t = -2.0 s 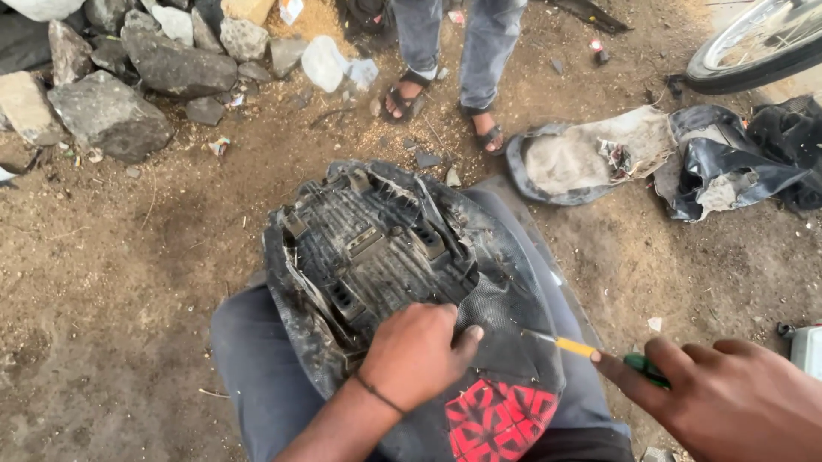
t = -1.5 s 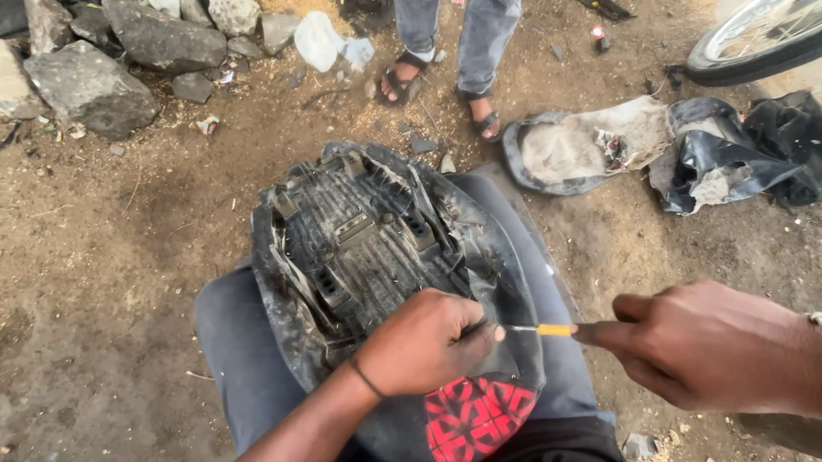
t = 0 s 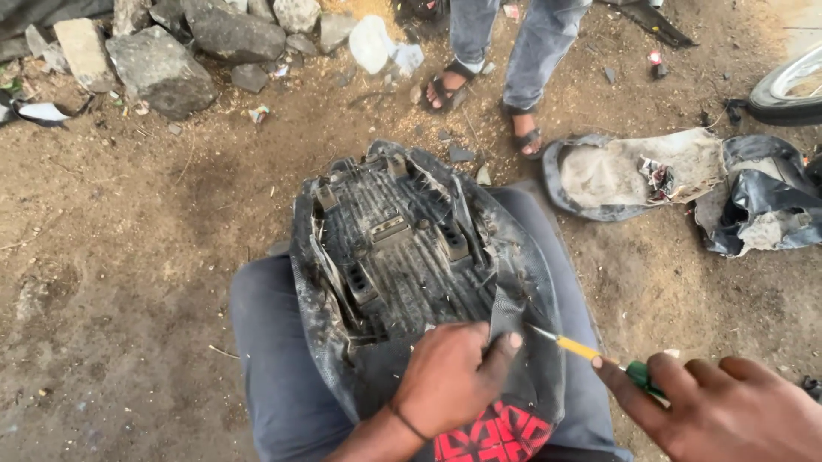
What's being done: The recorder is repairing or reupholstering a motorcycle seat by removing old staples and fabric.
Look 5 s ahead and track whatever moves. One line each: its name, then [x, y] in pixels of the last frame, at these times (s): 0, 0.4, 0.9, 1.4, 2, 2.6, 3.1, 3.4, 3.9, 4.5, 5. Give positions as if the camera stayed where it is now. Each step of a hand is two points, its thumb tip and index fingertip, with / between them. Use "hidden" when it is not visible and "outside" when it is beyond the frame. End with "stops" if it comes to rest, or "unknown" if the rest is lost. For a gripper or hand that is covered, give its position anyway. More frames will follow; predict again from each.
black motorcycle seat with red patterned patch: [424, 293] [416, 283] [430, 283] [447, 290] [453, 291] [456, 293] [453, 291] [452, 295] [448, 294] [455, 290] [462, 287]
yellow screwdriver with green handle: [593, 355] [581, 322] [629, 370] [615, 429] [606, 410] [597, 404] [615, 409] [610, 384] [587, 384] [595, 423] [615, 435]
left hand: [517, 336]/[486, 356] [518, 354]/[476, 367] [523, 428]/[499, 355] [531, 359]/[520, 355] [546, 352]/[537, 344] [532, 348]/[532, 347] [552, 382]/[532, 383] [544, 382]/[529, 380] [537, 378]/[529, 375] [557, 337]/[560, 322] [602, 367]/[562, 311]
right hand: [650, 410]/[614, 369] [660, 342]/[617, 320] [671, 410]/[641, 375] outside/[626, 444] outside/[630, 433] [640, 441]/[605, 404] [647, 450]/[617, 404] [626, 407]/[662, 399] [594, 395]/[608, 382] outside/[598, 416] outside/[626, 429]

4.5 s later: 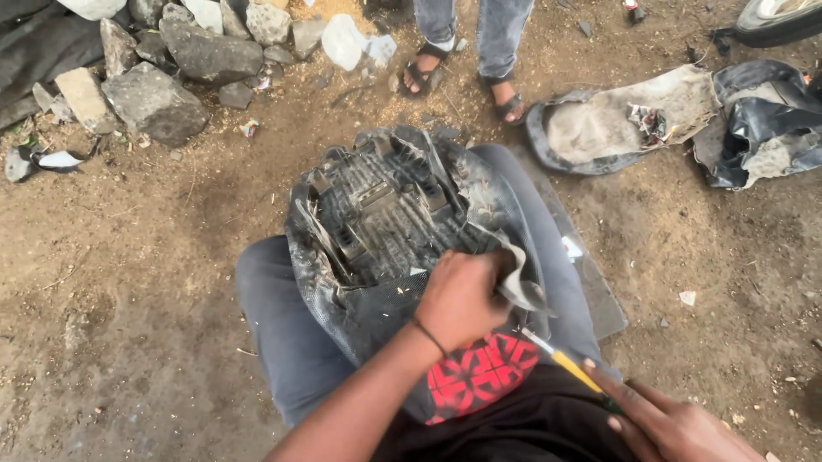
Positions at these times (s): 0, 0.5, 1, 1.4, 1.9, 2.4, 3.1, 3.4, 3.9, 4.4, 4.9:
yellow screwdriver with green handle: [581, 373] [595, 380] [570, 365] [561, 353] [566, 349] [574, 347] [577, 325] [585, 386] [548, 363] [546, 379] [550, 370]
left hand: [509, 289]/[512, 275] [550, 311]/[511, 264] [530, 282]/[517, 273] [537, 274]/[520, 271] [521, 272]/[502, 271] [494, 324]/[483, 316] [497, 331]/[478, 314] [486, 307]/[471, 306] [490, 305]/[477, 303] [475, 305]/[480, 267] [481, 311]/[487, 271]
right hand: [608, 426]/[583, 367] [623, 437]/[605, 374] [604, 443]/[591, 369] [600, 419]/[581, 348] [594, 396]/[566, 333] [604, 398]/[585, 335] [583, 342]/[595, 321] [625, 433]/[602, 379] [600, 407]/[564, 363] [589, 450]/[569, 379] [585, 427]/[561, 365]

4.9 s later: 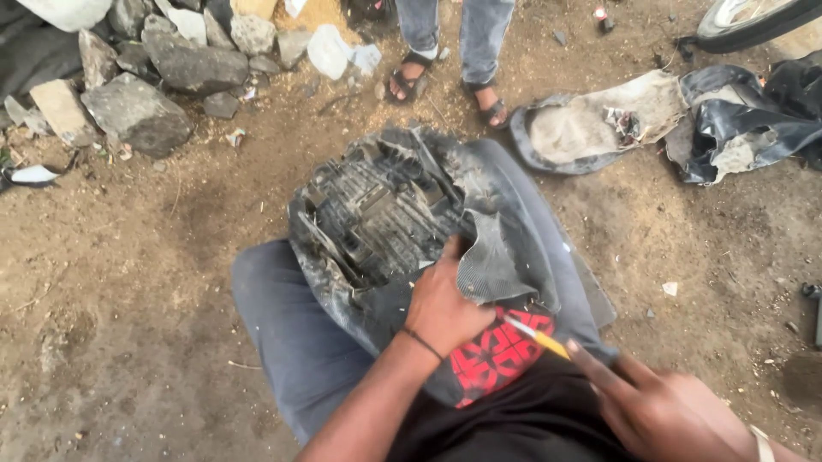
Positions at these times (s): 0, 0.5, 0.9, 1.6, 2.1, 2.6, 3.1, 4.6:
black motorcycle seat with red patterned patch: [421, 257] [421, 252] [415, 250] [416, 251] [416, 249] [419, 250] [427, 250] [437, 264]
yellow screwdriver with green handle: [563, 350] [562, 357] [552, 357] [558, 360] [562, 348] [560, 357] [577, 362] [571, 343]
left hand: [495, 296]/[496, 258] [500, 299]/[488, 251] [500, 293]/[494, 248] [498, 287]/[495, 254] [500, 293]/[496, 257] [498, 283]/[498, 247] [498, 273]/[503, 241] [513, 280]/[499, 272]
right hand: [603, 401]/[572, 344] [599, 421]/[576, 361] [586, 426]/[566, 358] [589, 426]/[572, 366] [615, 402]/[588, 354] [587, 413]/[570, 354] [605, 383]/[566, 348] [629, 385]/[576, 341]

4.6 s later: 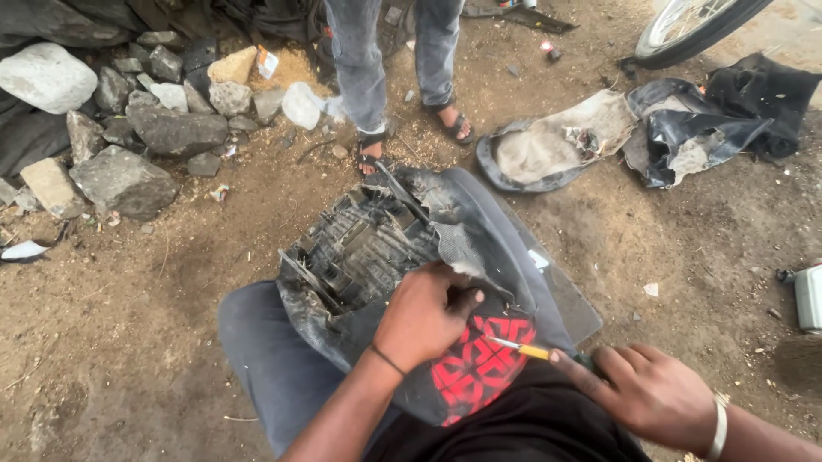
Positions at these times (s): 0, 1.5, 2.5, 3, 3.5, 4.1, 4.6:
black motorcycle seat with red patterned patch: [406, 285] [384, 284] [392, 273] [390, 282] [388, 273] stops
yellow screwdriver with green handle: [547, 354] [500, 373] [550, 381] [533, 369] [536, 370] [533, 369] [533, 348]
left hand: [478, 294]/[466, 288] [461, 324]/[468, 298] [482, 333]/[469, 307] [469, 321]/[468, 305] [463, 309]/[470, 291] stops
right hand: [608, 393]/[550, 351] [538, 426]/[510, 379] [596, 435]/[566, 391] [582, 403]/[548, 382] [590, 424]/[549, 375] [584, 420]/[544, 380] [582, 369]/[535, 345]

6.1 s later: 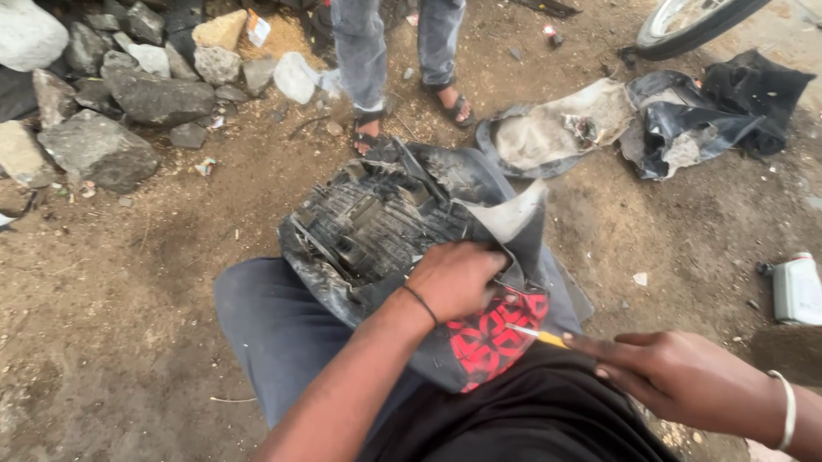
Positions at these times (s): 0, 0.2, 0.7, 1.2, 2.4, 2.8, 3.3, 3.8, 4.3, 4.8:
black motorcycle seat with red patterned patch: [414, 257] [416, 257] [417, 256] [416, 254] [420, 252] [425, 245] [425, 250] [418, 257] [415, 258] [436, 258]
yellow screwdriver with green handle: [561, 343] [566, 351] [567, 345] [545, 362] [549, 348] [551, 351] [543, 344] [554, 390] [550, 383] [527, 358]
left hand: [495, 291]/[496, 273] [497, 291]/[496, 273] [495, 290]/[496, 271] [492, 290]/[492, 270] [506, 271]/[502, 259] [497, 264]/[504, 248] [496, 267]/[502, 246] [464, 336]/[447, 314] [457, 342]/[449, 293] [448, 337]/[445, 307]
right hand: [605, 380]/[564, 341] [601, 384]/[566, 347] [585, 372]/[550, 322] [589, 403]/[566, 365] [568, 378]/[556, 346] [583, 400]/[561, 350] [560, 366]/[548, 339] [584, 429]/[549, 381] [587, 423]/[553, 369] [552, 405]/[530, 349]

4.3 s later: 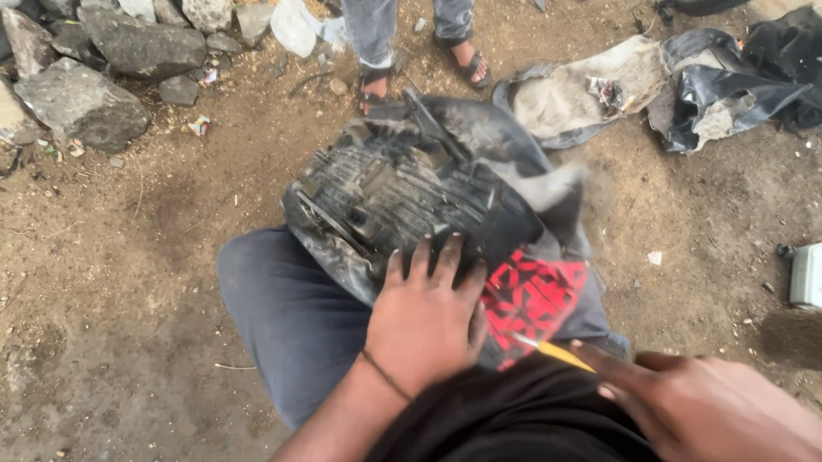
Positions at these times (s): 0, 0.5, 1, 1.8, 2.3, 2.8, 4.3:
black motorcycle seat with red patterned patch: [437, 223] [463, 223] [456, 228] [452, 222] [459, 223] [459, 221] [471, 195]
yellow screwdriver with green handle: [575, 361] [549, 334] [578, 347] [561, 333] [575, 330] [567, 354] [597, 316]
left hand: [481, 316]/[474, 263] [473, 311]/[471, 279] [471, 312]/[467, 286] [477, 310]/[470, 287] [487, 300]/[482, 280] [447, 266]/[429, 228] [499, 235]/[464, 228]
right hand: [616, 404]/[578, 347] [574, 383]/[553, 325] [617, 394]/[585, 335] [584, 371]/[569, 328] [608, 377]/[597, 323] [607, 396]/[581, 353] [644, 358]/[615, 313]

